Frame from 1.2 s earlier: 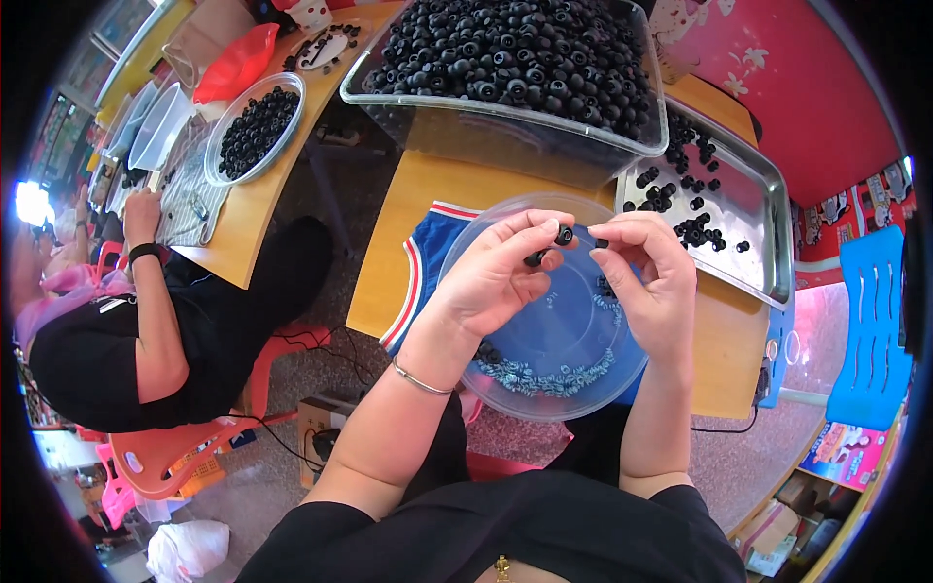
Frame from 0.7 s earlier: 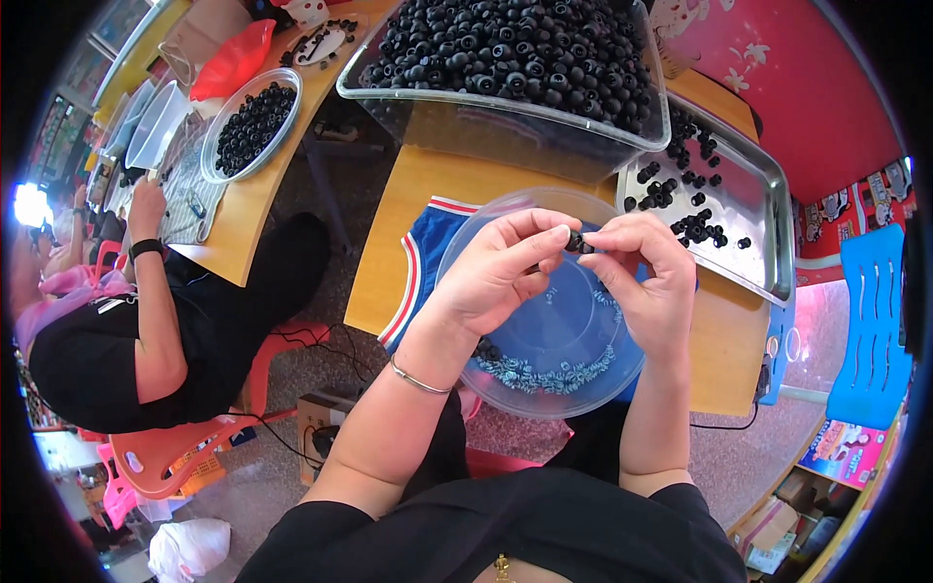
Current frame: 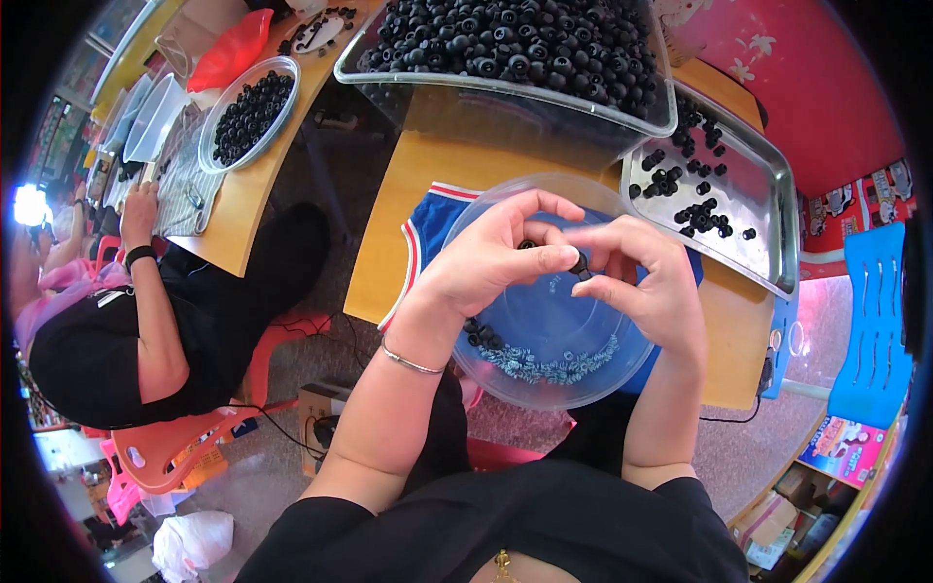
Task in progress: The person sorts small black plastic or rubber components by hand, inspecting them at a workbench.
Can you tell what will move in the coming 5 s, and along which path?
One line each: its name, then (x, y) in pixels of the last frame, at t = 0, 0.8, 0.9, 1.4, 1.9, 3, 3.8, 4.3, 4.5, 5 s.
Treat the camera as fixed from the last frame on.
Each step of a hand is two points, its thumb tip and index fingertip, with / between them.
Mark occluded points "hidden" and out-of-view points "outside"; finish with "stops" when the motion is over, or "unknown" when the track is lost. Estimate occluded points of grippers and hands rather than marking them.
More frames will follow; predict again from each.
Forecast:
black round plastic shell: (579, 264) (535, 298) (531, 302) (510, 318) (525, 317) stops
black round plastic shell: hidden (509, 203) (506, 203) (504, 221) (518, 225) (555, 212) (553, 206) (553, 212) (554, 212) (576, 236)
black round plastic shell: (526, 246) (491, 213) (493, 214) (495, 231) (505, 233) (525, 238) (523, 236) (520, 237) (523, 239) (543, 229)
left hand: (579, 248)/(581, 213) (501, 170)/(527, 180) (498, 166)/(521, 186) (513, 176)/(535, 197) (526, 180)/(548, 195) (545, 201)/(572, 193) (545, 202)/(561, 187) (540, 199)/(553, 193) (543, 205)/(558, 194) (568, 232)/(575, 213)
right hand: (581, 290)/(585, 251) (545, 311)/(536, 294) (523, 337)/(509, 323) (541, 321)/(521, 306) (577, 317)/(566, 289) (622, 265)/(615, 253) (609, 258)/(608, 244) (587, 285)/(586, 275) (584, 281)/(585, 273) (599, 249)/(607, 238)

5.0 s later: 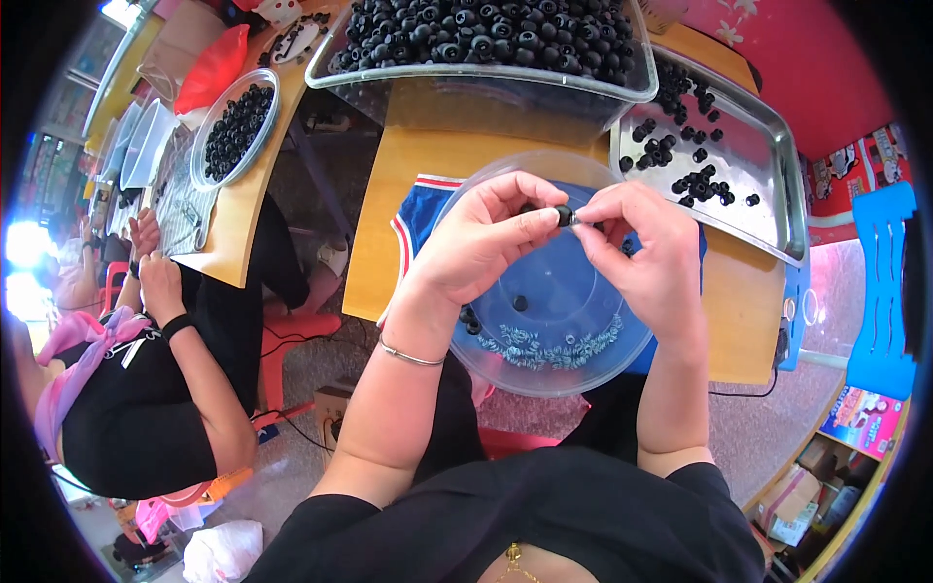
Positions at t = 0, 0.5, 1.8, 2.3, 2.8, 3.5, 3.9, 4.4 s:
black round plastic shell: (519, 303) (519, 303) (519, 303) (519, 303) (519, 303) (533, 295) (547, 271) (569, 232)
black round plastic shell: (563, 216) (567, 222) (565, 209) (564, 216) (568, 234) hidden hidden hidden
black round plastic shell: (528, 211) (530, 216) hidden (518, 212) (517, 225) (476, 231) (528, 228) hidden
left hand: (554, 212)/(561, 192) (555, 215)/(566, 200) (543, 202)/(563, 185) (547, 206)/(565, 189) (556, 220)/(563, 193) (496, 160)/(507, 199) (590, 231)/(580, 227) (571, 199)/(590, 201)
right hand: (589, 227)/(596, 214) (583, 234)/(593, 213) (576, 221)/(591, 203) (566, 233)/(576, 199) (556, 249)/(568, 220) (549, 299)/(540, 280) (582, 245)/(589, 217) (631, 275)/(625, 255)

